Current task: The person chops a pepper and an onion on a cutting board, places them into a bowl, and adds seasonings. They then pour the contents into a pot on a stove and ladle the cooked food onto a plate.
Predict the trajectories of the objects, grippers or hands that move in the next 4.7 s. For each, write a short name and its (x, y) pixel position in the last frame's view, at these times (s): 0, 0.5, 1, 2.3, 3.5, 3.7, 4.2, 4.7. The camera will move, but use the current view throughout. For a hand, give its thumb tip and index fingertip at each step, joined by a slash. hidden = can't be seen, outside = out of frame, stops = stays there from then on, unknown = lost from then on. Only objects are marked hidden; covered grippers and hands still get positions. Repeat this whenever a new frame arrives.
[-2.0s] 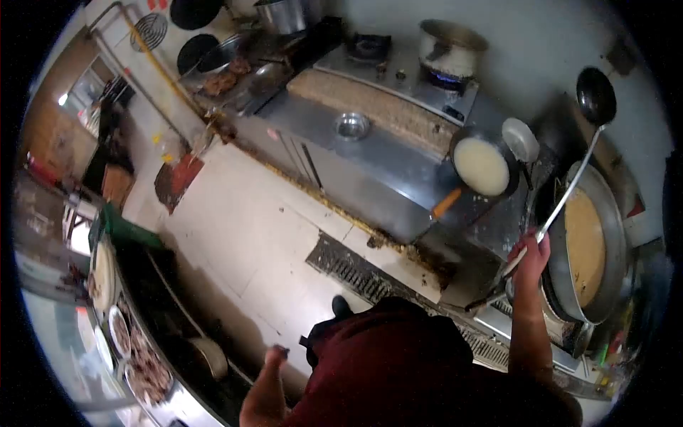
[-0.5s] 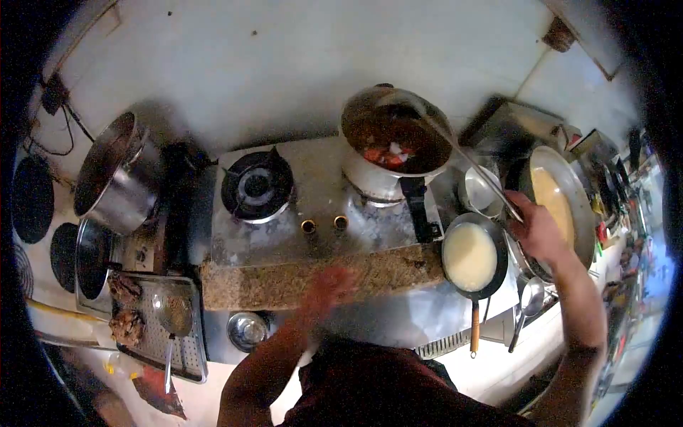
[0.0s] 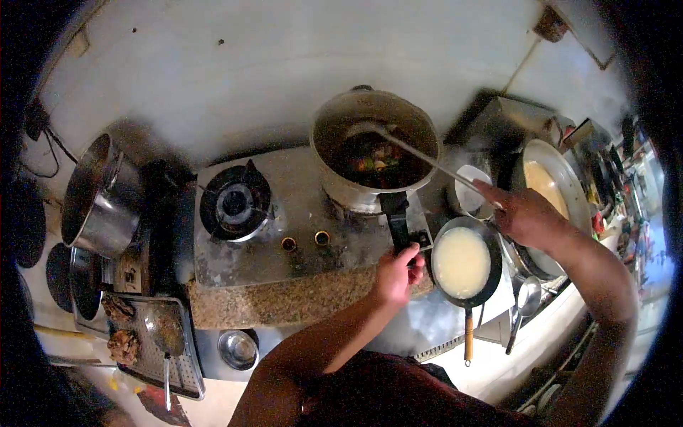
long steel ladle: (427, 159) (449, 171) (418, 161) (460, 187) (454, 188) (460, 194) (461, 171) (466, 177)
left hand: (415, 246)/(416, 250) (414, 243)/(414, 247) (414, 245)/(414, 249) (415, 246)/(415, 253) (418, 250)/(417, 259) (416, 248)/(416, 261) (393, 288)/(397, 295) (325, 339)/(326, 342)
right hand: (499, 215)/(481, 182) (556, 222)/(527, 186) (490, 206)/(462, 174) (498, 227)/(480, 199) (503, 233)/(474, 207) (509, 263)/(488, 223) (515, 268)/(506, 223) (523, 291)/(514, 238)

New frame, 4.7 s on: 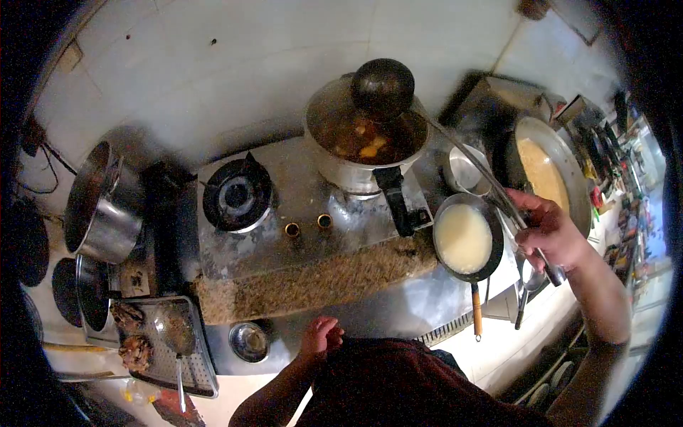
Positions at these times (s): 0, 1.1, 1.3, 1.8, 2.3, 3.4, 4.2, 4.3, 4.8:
long steel ladle: (454, 142) (428, 176) (405, 240) (431, 357) (419, 224) (424, 143) (445, 112) (449, 126) (436, 125)
left hand: (334, 320)/(336, 324) (308, 336)/(310, 340) (299, 345)/(303, 349) (299, 347)/(304, 348) (292, 339)/(294, 340) (384, 253)/(386, 259) (407, 212)/(405, 218) stops
right hand: (522, 246)/(507, 196) (587, 218)/(576, 213) (590, 269)/(585, 248) (637, 296)/(632, 272) (615, 253)/(613, 224) (515, 170)/(488, 146) (551, 163)/(518, 132) (563, 161)/(525, 133) (524, 182)/(495, 151)

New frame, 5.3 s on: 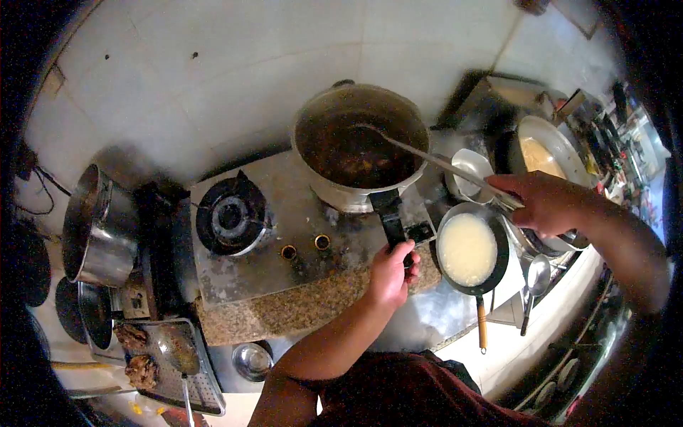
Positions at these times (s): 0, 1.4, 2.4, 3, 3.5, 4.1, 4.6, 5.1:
long steel ladle: (438, 162) (444, 289) (403, 265) (370, 262) (363, 267) (373, 265) (377, 264) (376, 257)
wooden chopstick: hidden (550, 324) (522, 215) (406, 170) (412, 171) (415, 172) (401, 159) (378, 161)
left hand: (410, 242)/(408, 248) (438, 302)/(443, 297) (414, 327)/(408, 309) (384, 336)/(378, 320) (379, 339)/(373, 321) (403, 336)/(392, 324) (414, 333)/(401, 316) (416, 329)/(403, 310)
right hand: (518, 210)/(493, 173) (461, 345)/(443, 341) (531, 253)/(531, 229) (453, 205)/(437, 183) (456, 201)/(440, 181) (453, 186)/(437, 165) (439, 161)/(442, 158) (420, 162)/(415, 159)

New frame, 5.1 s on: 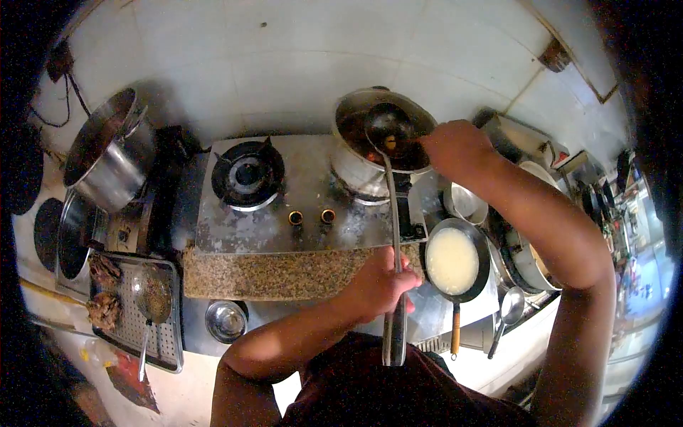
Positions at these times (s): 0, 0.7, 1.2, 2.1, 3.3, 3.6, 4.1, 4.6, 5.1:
long steel ladle: (394, 211) (396, 211) (395, 210) (393, 211) (360, 174) (367, 176) (483, 218) (564, 314) (580, 364)
wooden chopstick: (409, 141) (408, 134) (420, 131) (431, 136) (465, 170) (477, 203) (488, 299) hidden hidden
left hand: (417, 280)/(406, 266) (426, 279)/(413, 267) (419, 280)/(409, 265) (406, 281)/(403, 263) (351, 230)/(339, 222) (358, 229)/(351, 224) (473, 272)/(472, 261) (548, 349)/(544, 346) (571, 371)/(569, 370)
right hand: (439, 150)/(434, 149) (431, 143)/(437, 147) (457, 146)/(440, 136) (469, 150)/(450, 138) (490, 201)/(484, 185) (488, 243)/(483, 224) (473, 319)/(475, 312) (491, 366)/(496, 360) (502, 418)/(500, 417)

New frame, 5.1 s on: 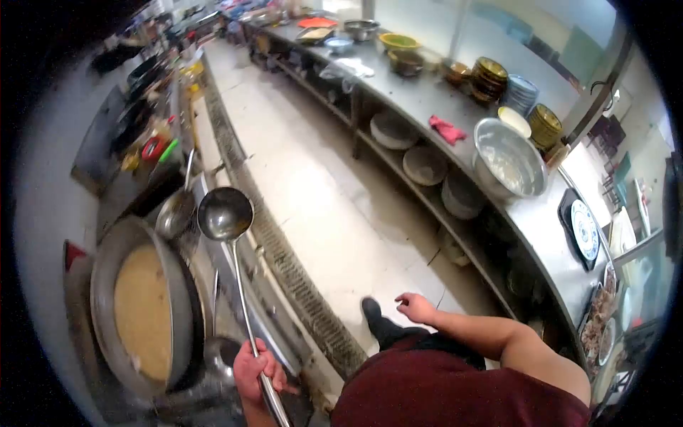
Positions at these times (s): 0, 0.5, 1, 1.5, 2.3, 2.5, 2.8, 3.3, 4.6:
long steel ladle: (240, 286) (241, 108) (274, 34) (272, 17) (276, 14) (272, 14) stops
left hand: (260, 358)/(260, 348) (251, 124)/(250, 124) (274, 50)/(275, 53) (230, 52)/(230, 54) (271, 15)/(272, 15) (273, 12)/(273, 13) (275, 16)/(274, 18) (274, 17)/(273, 18) (269, 12)/(271, 14)
right hand: (398, 308)/(397, 300) (309, 139)/(306, 147) (281, 42)/(280, 44) (272, 20)/(272, 22) (263, 14)/(265, 15) (257, 14)/(259, 15) (251, 14)/(254, 16) stops

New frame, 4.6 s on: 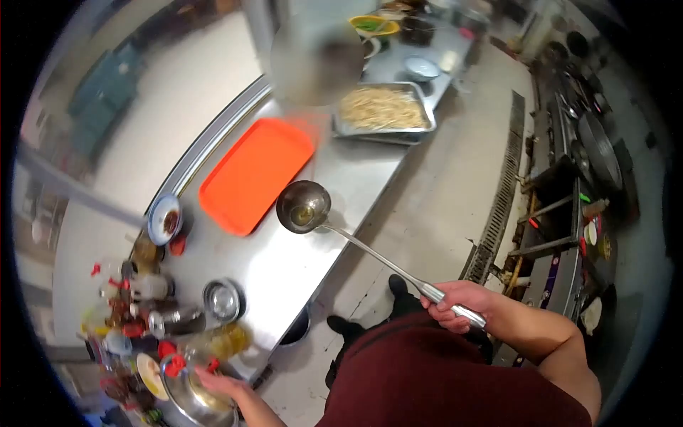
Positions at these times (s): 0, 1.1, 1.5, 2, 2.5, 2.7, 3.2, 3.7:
long steel ladle: (368, 250) (559, 103) (560, 79) (581, 59) (597, 76) (600, 79) (604, 84) (606, 94)
left hand: (200, 368)/(199, 361) (476, 110)/(470, 110) (496, 69)/(492, 68) (496, 59)/(493, 57) (534, 55)/(532, 54) (527, 58)/(526, 56) (569, 77)/(568, 78) (592, 89)/(591, 91)
right hand: (441, 307)/(429, 303) (566, 116)/(563, 115) (565, 87)/(563, 86) (580, 63)/(579, 63) (593, 77)/(593, 78) (595, 79)/(596, 81) (592, 77)/(595, 80) (595, 82)/(597, 85)

